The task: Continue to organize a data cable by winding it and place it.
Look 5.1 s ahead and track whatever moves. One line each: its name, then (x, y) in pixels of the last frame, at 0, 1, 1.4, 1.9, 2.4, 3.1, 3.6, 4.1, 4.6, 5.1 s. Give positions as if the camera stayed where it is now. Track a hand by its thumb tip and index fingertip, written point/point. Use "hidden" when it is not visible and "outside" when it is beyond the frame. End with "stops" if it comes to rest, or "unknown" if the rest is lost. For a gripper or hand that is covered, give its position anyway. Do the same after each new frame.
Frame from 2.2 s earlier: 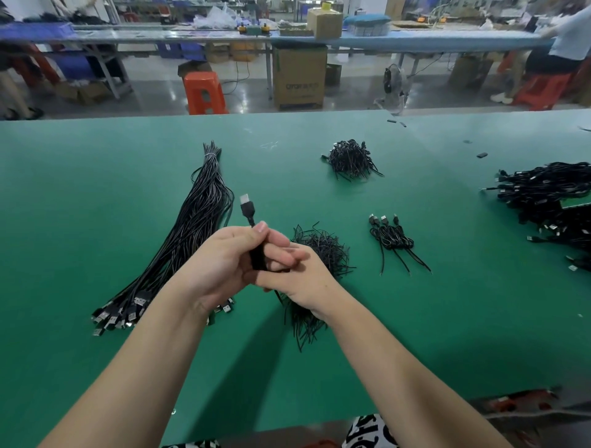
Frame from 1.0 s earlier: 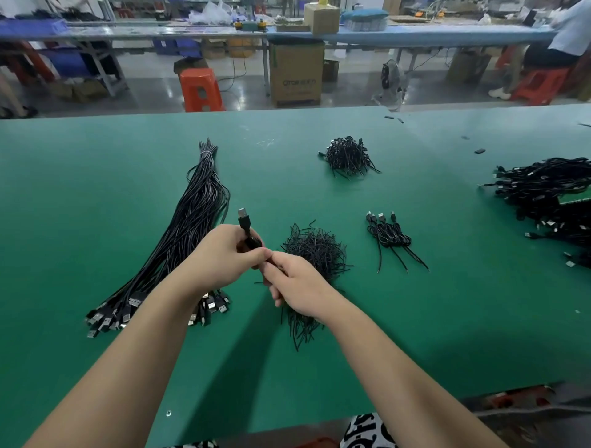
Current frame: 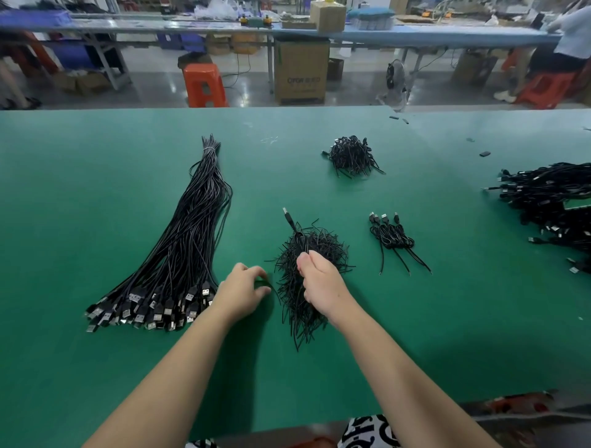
black USB cable: (303, 246) (278, 251) (283, 250) (287, 266) (278, 268) (281, 266) (287, 264) (288, 253) (284, 252) (285, 256)
black twist tie: (268, 283) (268, 249) (286, 251) (288, 259) (272, 271) (281, 262) (281, 256) (284, 247) (278, 243) (279, 245)
left hand: (270, 287)/(267, 278) (270, 246)/(271, 257) (274, 254)/(282, 255) (269, 253)/(279, 257) (274, 256)/(278, 263) (278, 258)/(281, 262) (272, 258)/(269, 257) (276, 249)/(274, 249) (270, 248)/(268, 251) (269, 250)/(269, 256)
right hand: (301, 253)/(303, 273) (277, 257)/(278, 277) (287, 254)/(272, 255) (285, 262)/(285, 277) (273, 270)/(286, 285) (278, 272)/(283, 274) (285, 264)/(278, 271) (282, 247)/(274, 254) (284, 249)/(276, 243) (280, 243)/(273, 255)

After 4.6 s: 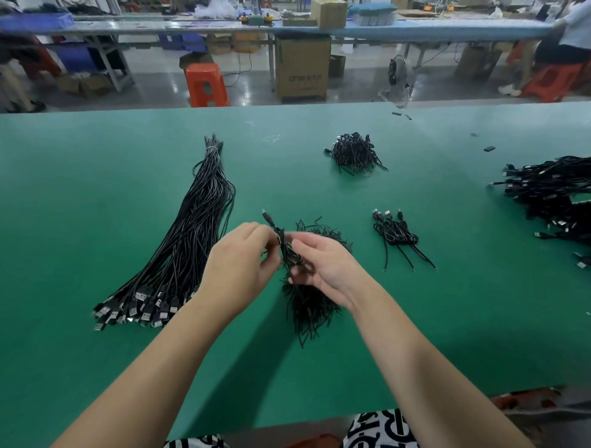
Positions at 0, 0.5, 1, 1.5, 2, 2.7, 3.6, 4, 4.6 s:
black USB cable: (287, 249) (288, 254) (281, 246) (292, 256) (283, 251) (279, 243) (291, 251) (315, 245) (371, 234)
black twist tie: (282, 241) (283, 243) (269, 240) (284, 245) (279, 244) (274, 240) (289, 251) hidden hidden
left hand: (273, 245)/(271, 248) (272, 248)/(272, 253) (269, 244)/(268, 252) (274, 255)/(277, 254) (262, 250)/(270, 250) (267, 239)/(267, 245) (283, 248)/(262, 222) (263, 250)/(251, 238) (250, 281)/(244, 273)
right hand: (287, 247)/(279, 241) (284, 241)/(276, 253) (279, 256)/(277, 244) (285, 242)/(282, 243) (279, 238)/(272, 251) (279, 236)/(275, 242) (290, 251)/(278, 255) (310, 247)/(314, 249) (363, 232)/(375, 238)

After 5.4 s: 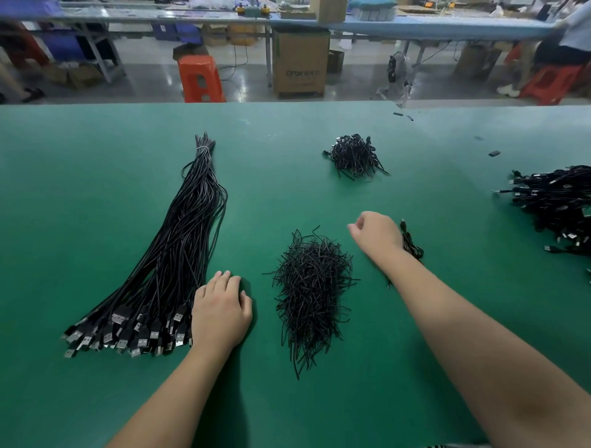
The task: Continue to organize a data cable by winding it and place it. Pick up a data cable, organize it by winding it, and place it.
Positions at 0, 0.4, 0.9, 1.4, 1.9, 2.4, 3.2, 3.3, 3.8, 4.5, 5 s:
black USB cable: hidden hidden hidden (209, 290) (235, 280) (228, 284) (271, 357) (271, 358) (278, 367) (272, 350) (265, 342)
left hand: (240, 299)/(235, 286) (217, 290)/(216, 272) (184, 279)/(217, 265) (206, 288)/(204, 283) (235, 284)/(230, 284) (226, 286)/(219, 301) (272, 267)/(273, 247) (286, 252)/(291, 246) (283, 255)/(296, 272) (225, 226)/(270, 217) (208, 208)/(258, 199)
right hand: (351, 225)/(359, 234) (247, 305)/(246, 304) (248, 331)/(244, 318) (228, 329)/(240, 314) (250, 275)/(241, 280) (330, 194)/(308, 198) (294, 201)/(278, 214) (278, 209)/(262, 220) (270, 221)/(252, 239) (247, 245)/(234, 266) (236, 254)/(253, 292)

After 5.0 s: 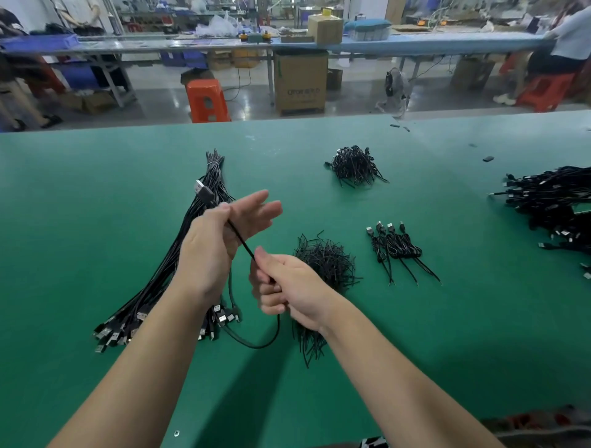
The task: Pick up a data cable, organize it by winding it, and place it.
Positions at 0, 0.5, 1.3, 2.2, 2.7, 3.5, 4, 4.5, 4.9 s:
black USB cable: (278, 321) (269, 312) (247, 280) (225, 246) (261, 277) (231, 248) (248, 254) (257, 275) (270, 269)
left hand: (228, 208)/(268, 201) (253, 285)/(258, 315) (236, 224)/(243, 242) (203, 214)/(229, 208) (264, 282)/(258, 308) (217, 217)/(237, 219) (246, 224)/(266, 239) (271, 248)/(284, 272) (262, 253)/(258, 282)
right hand: (252, 247)/(266, 280) (264, 259)/(272, 274) (265, 273)/(275, 288) (260, 273)/(267, 290) (272, 262)/(274, 276) (261, 283)/(256, 302) (242, 286)/(243, 266) (247, 295)/(271, 281) (259, 277)/(267, 268)

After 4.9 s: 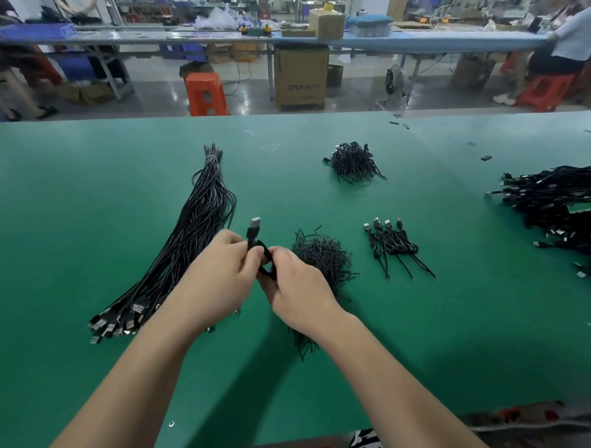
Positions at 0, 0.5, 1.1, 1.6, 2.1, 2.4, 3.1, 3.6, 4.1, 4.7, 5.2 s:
black USB cable: (266, 261) (260, 257) (277, 247) (307, 242) (301, 248) (276, 263) (280, 260) (284, 279) (276, 276) (281, 269) (278, 271)
black twist tie: hidden hidden hidden hidden hidden (264, 254) (282, 260) (280, 268) (277, 272) stops
left hand: (258, 246)/(254, 275) (269, 253)/(257, 262) (275, 239)/(271, 241) (289, 308)/(285, 314) (259, 304)/(262, 308) (251, 265)/(254, 270) (265, 265)/(268, 269) (272, 260)/(277, 265) (268, 267)/(277, 274) (280, 250)/(276, 262) (271, 260)/(277, 265)
right hand: (255, 270)/(263, 261) (264, 267)/(264, 264) (280, 255)/(276, 267) (305, 245)/(314, 264) (304, 251)/(304, 271) (279, 267)/(277, 286) (283, 262)/(286, 283) (278, 271)/(282, 289) (274, 279)/(283, 286) (276, 271)/(286, 279) (286, 294)/(294, 292)

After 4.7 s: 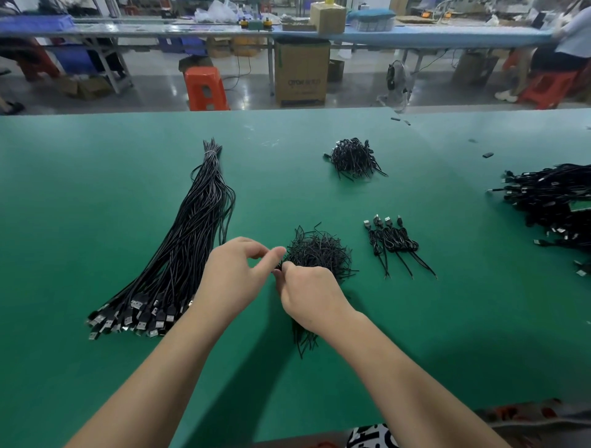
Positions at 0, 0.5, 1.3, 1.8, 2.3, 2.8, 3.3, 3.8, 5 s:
black USB cable: (280, 266) (277, 269) (282, 268) (288, 265) (287, 271) (286, 252) (282, 260) (280, 254) (289, 274)
black twist tie: (276, 269) (276, 269) (280, 260) (282, 255) (282, 260) (270, 245) (279, 254) (267, 250) hidden
left hand: (279, 247)/(275, 260) (271, 257)/(276, 262) (273, 264)/(268, 259) (274, 261)/(272, 257) (280, 259)/(275, 258) (267, 250)/(268, 260) (271, 263)/(271, 263) (263, 253)/(264, 260) (262, 276)/(271, 268)
right hand: (275, 268)/(285, 276) (285, 291)/(293, 290) (278, 278)/(267, 277) (280, 255)/(271, 267) (279, 260)/(271, 269) (280, 262)/(274, 242) (281, 252)/(277, 261) (277, 263)/(268, 255) (278, 255)/(280, 255)

